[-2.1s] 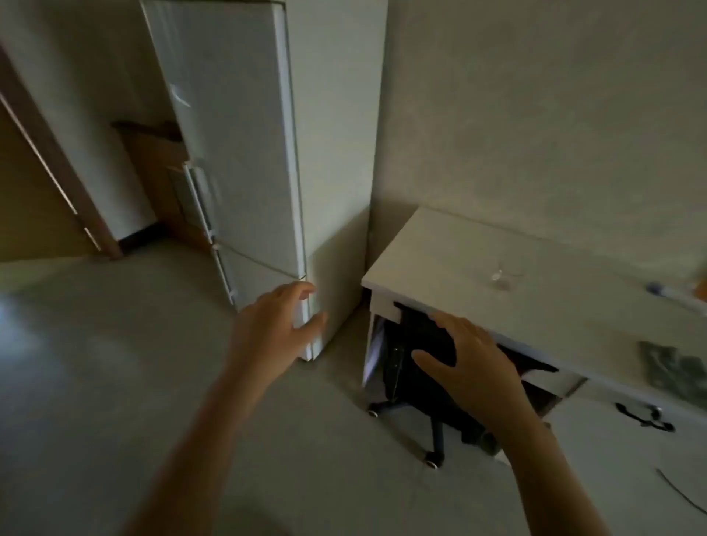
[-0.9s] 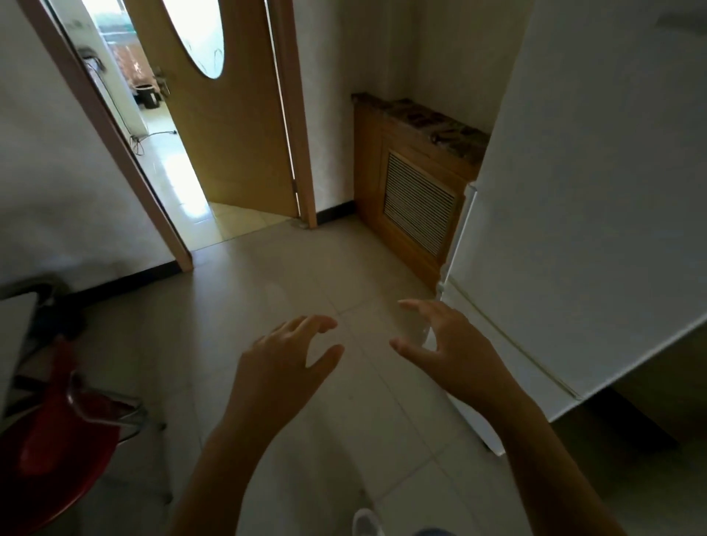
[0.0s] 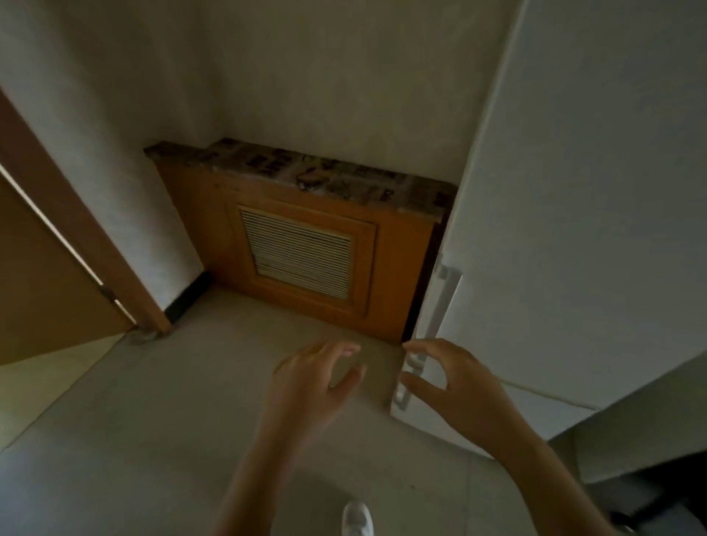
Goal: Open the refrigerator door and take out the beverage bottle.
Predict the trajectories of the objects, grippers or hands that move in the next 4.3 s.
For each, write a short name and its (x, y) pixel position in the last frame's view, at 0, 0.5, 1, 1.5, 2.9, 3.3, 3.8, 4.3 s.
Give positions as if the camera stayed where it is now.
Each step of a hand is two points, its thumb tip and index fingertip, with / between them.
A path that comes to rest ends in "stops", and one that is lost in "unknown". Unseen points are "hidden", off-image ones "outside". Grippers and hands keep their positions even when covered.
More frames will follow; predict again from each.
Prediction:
white upper refrigerator door: (574, 210) (574, 210) (574, 210) (621, 187) outside outside outside (658, 262)
clear bottle of dark red drink: hidden hidden hidden hidden (602, 263) (649, 308) (606, 256) (488, 194)
white bottle cap: hidden hidden hidden hidden (679, 223) outside (665, 190) (527, 135)
left hand: (365, 365)/(360, 348) (373, 249)/(378, 241) (425, 218)/(436, 203) (446, 217)/(461, 184) (532, 340)/(586, 306) (661, 354)/(700, 253) (630, 290)/(645, 215) (504, 225)/(519, 152)
right hand: (398, 370)/(399, 340) (392, 265)/(403, 249) (426, 249)/(446, 243) (437, 245)/(444, 257) (534, 396)/(641, 425) (568, 453)/outside (538, 395)/(661, 444) (462, 389)/(536, 383)

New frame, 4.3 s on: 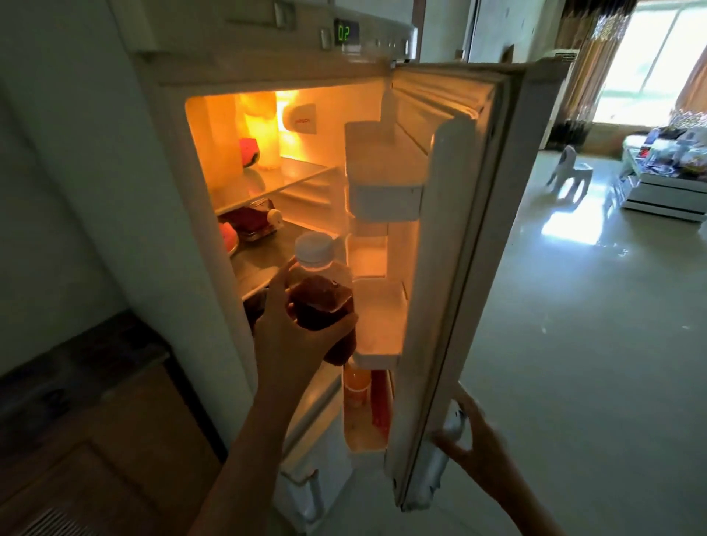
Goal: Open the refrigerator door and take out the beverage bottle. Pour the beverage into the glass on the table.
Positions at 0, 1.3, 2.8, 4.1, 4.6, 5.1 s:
white upper refrigerator door: (442, 265) (406, 291) (406, 291) (406, 291) (406, 291) hidden
clear bottle of dark red drink: (321, 309) (559, 394) (588, 210) (479, 175) (441, 175) (440, 174)
white bottle cap: (315, 248) (563, 318) (586, 193) (475, 161) (441, 158) (441, 153)
left hand: (358, 319)/(294, 259) (590, 421)/(524, 320) (599, 222)/(572, 200) (483, 180)/(468, 170) (447, 179)/(432, 171) (445, 179)/(429, 170)
right hand: (428, 440)/(449, 378) (572, 452)/(571, 392) (616, 227)/(607, 216) (481, 167)/(470, 163) (433, 163)/(433, 163) (438, 159)/(433, 160)

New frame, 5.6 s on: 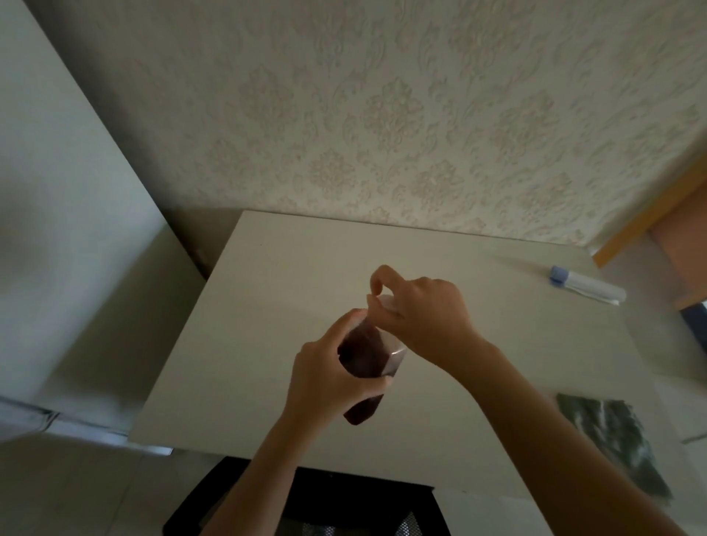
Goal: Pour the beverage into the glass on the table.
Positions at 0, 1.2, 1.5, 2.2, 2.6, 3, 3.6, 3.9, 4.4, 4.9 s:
clear bottle of dark red drink: (369, 360) (332, 367) (322, 369) (304, 362) (297, 360) (304, 320) (312, 288) (316, 287) (318, 293) (329, 304)
white bottle cap: (387, 305) (402, 327) (408, 384) (408, 387) stops
small clear drinking glass: (375, 340) (375, 340) (375, 340) (374, 341) (371, 341) (368, 318) (384, 298) (386, 298) (389, 305) (394, 306)
left hand: (397, 380)/(373, 317) (352, 392)/(342, 329) (338, 394)/(329, 334) (319, 386)/(306, 330) (312, 380)/(298, 329) (311, 347)/(307, 286) (317, 312)/(344, 254) (323, 307)/(354, 247) (327, 311)/(359, 252) (337, 328)/(358, 254)
right hand: (366, 292)/(379, 288) (389, 333)/(398, 319) (400, 393)/(408, 371) (359, 360)/(383, 317) (357, 359)/(375, 320) (353, 340)/(369, 290) (366, 326)/(387, 267) (369, 325)/(391, 264) (369, 329)/(392, 273) (372, 327)/(398, 275)

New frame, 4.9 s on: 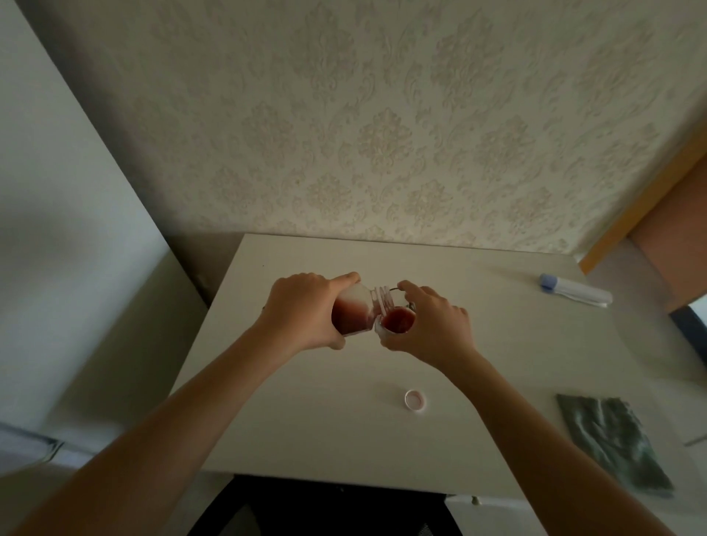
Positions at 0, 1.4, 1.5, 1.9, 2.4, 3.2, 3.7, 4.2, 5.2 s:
clear bottle of dark red drink: (337, 313) (332, 352) (333, 353) (334, 357) (342, 364) (370, 338) (386, 333) (384, 345) (379, 320)
white bottle cap: (414, 400) (414, 400) (414, 400) (414, 400) (414, 398) (431, 292) (409, 284) (410, 296) (400, 275)
small clear drinking glass: (397, 314) (395, 355) (395, 357) (401, 360) stops
left hand: (345, 334)/(362, 265) (346, 371)/(322, 328) (346, 372)/(322, 329) (350, 376)/(327, 332) (358, 385)/(337, 338) (392, 359)/(368, 304) (412, 356)/(385, 291) (413, 366)/(393, 295) (412, 332)/(378, 271)
right hand: (377, 333)/(399, 284) (377, 369)/(400, 334) (376, 372)/(401, 336) (375, 376)/(410, 326) (403, 405)/(426, 382) (419, 300)/(434, 283) (407, 294)/(405, 261) (397, 310)/(409, 295) (389, 284)/(389, 262)

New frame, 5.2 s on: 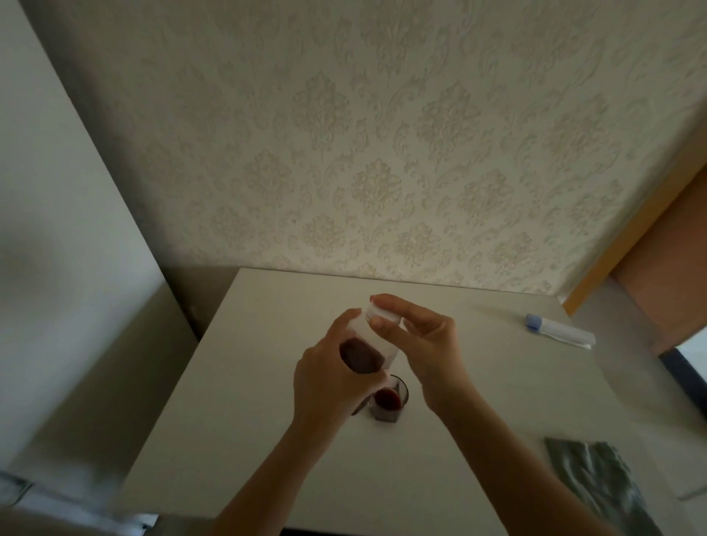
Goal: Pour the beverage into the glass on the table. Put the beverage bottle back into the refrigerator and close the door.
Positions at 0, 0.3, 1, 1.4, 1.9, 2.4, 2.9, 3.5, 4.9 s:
clear bottle of dark red drink: (365, 358) (369, 378) (347, 362) (314, 361) (306, 396) outside hidden hidden hidden
white bottle cap: (383, 316) (374, 318) (351, 305) (312, 316) (300, 362) (173, 521) hidden hidden hidden
left hand: (396, 371)/(365, 311) (388, 391)/(372, 318) (375, 372)/(352, 305) (347, 371)/(317, 305) (342, 407)/(303, 332) outside/(181, 487) unknown
right hand: (374, 324)/(374, 304) (383, 316)/(365, 304) (346, 305)/(334, 289) (318, 314)/(307, 300) (311, 347)/(301, 331) (317, 490)/(318, 431) outside unknown

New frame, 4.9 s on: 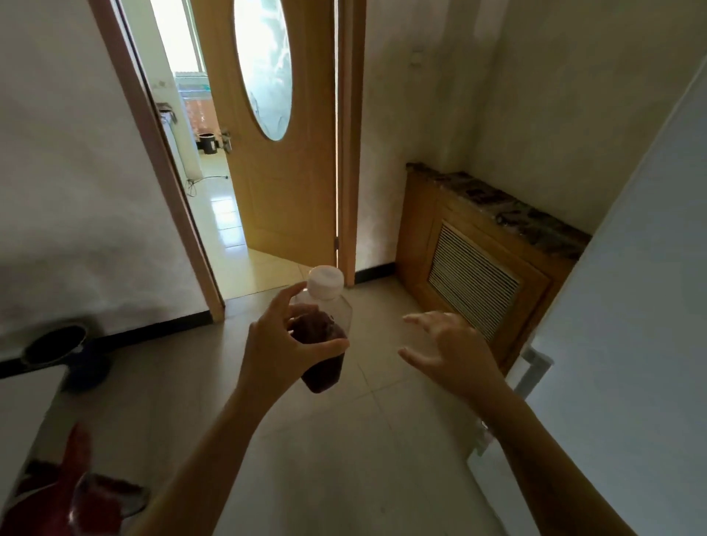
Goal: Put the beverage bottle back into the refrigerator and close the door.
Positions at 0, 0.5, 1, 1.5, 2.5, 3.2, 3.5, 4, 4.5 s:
white upper refrigerator door: (624, 354) (624, 354) (624, 354) outside outside outside outside outside outside
clear bottle of dark red drink: (320, 334) (383, 228) (478, 204) (566, 221) (681, 275) hidden hidden hidden hidden
white bottle cap: (325, 281) (391, 198) (495, 181) (603, 203) outside hidden hidden hidden hidden
left hand: (345, 341)/(308, 280) (398, 236)/(385, 201) (483, 218)/(489, 182) (560, 229)/(600, 206) (660, 264)/outside (592, 182)/(660, 156) (610, 204)/(648, 132) (626, 208)/(652, 156) (648, 195)/(665, 157)
right hand: (396, 348)/(401, 314) (427, 254)/(437, 238) (503, 232)/(523, 211) (557, 257)/(613, 247) (557, 250)/(623, 231) (537, 256)/(552, 259) (534, 293)/(540, 296) (532, 316)/(537, 327) (557, 301)/(555, 308)

